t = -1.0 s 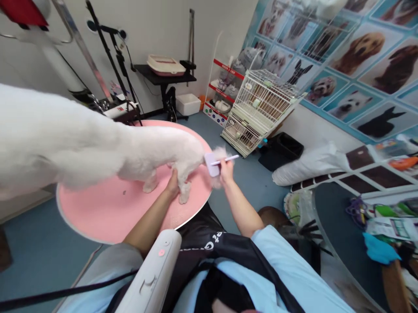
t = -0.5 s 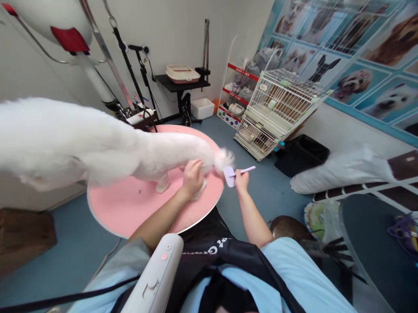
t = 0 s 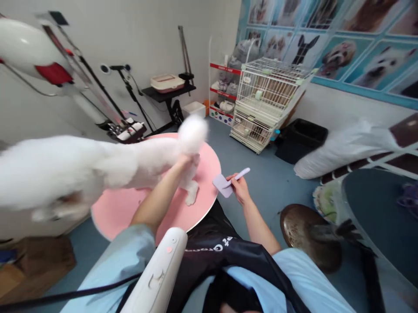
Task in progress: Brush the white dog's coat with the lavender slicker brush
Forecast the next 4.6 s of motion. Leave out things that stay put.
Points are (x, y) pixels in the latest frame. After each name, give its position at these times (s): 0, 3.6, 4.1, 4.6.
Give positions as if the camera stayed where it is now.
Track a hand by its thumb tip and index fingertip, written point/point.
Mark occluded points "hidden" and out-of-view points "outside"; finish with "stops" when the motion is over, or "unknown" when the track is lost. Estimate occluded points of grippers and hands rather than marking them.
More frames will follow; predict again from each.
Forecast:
lavender slicker brush: (228, 183) (175, 209) (177, 192) (158, 196)
white dog: hidden (167, 171) (175, 155) (172, 151)
right hand: (229, 178)/(230, 179) (172, 195)/(170, 191) (173, 182)/(173, 181) (163, 182)/(168, 179)

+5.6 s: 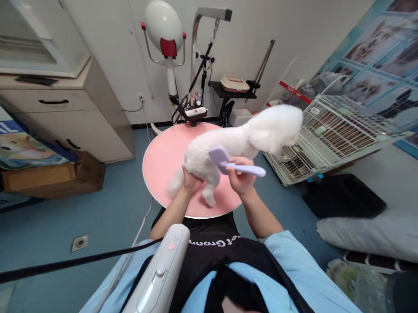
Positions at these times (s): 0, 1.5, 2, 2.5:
lavender slicker brush: (229, 163) (209, 152) (206, 163) (205, 169)
white dog: (232, 143) (222, 136) (223, 136) hidden
left hand: (181, 162)/(202, 159) (205, 181)/(200, 170) (206, 187)/(204, 180) unknown
right hand: (216, 171)/(219, 170) (209, 149)/(210, 149) (206, 160)/(208, 159) (205, 164)/(208, 163)

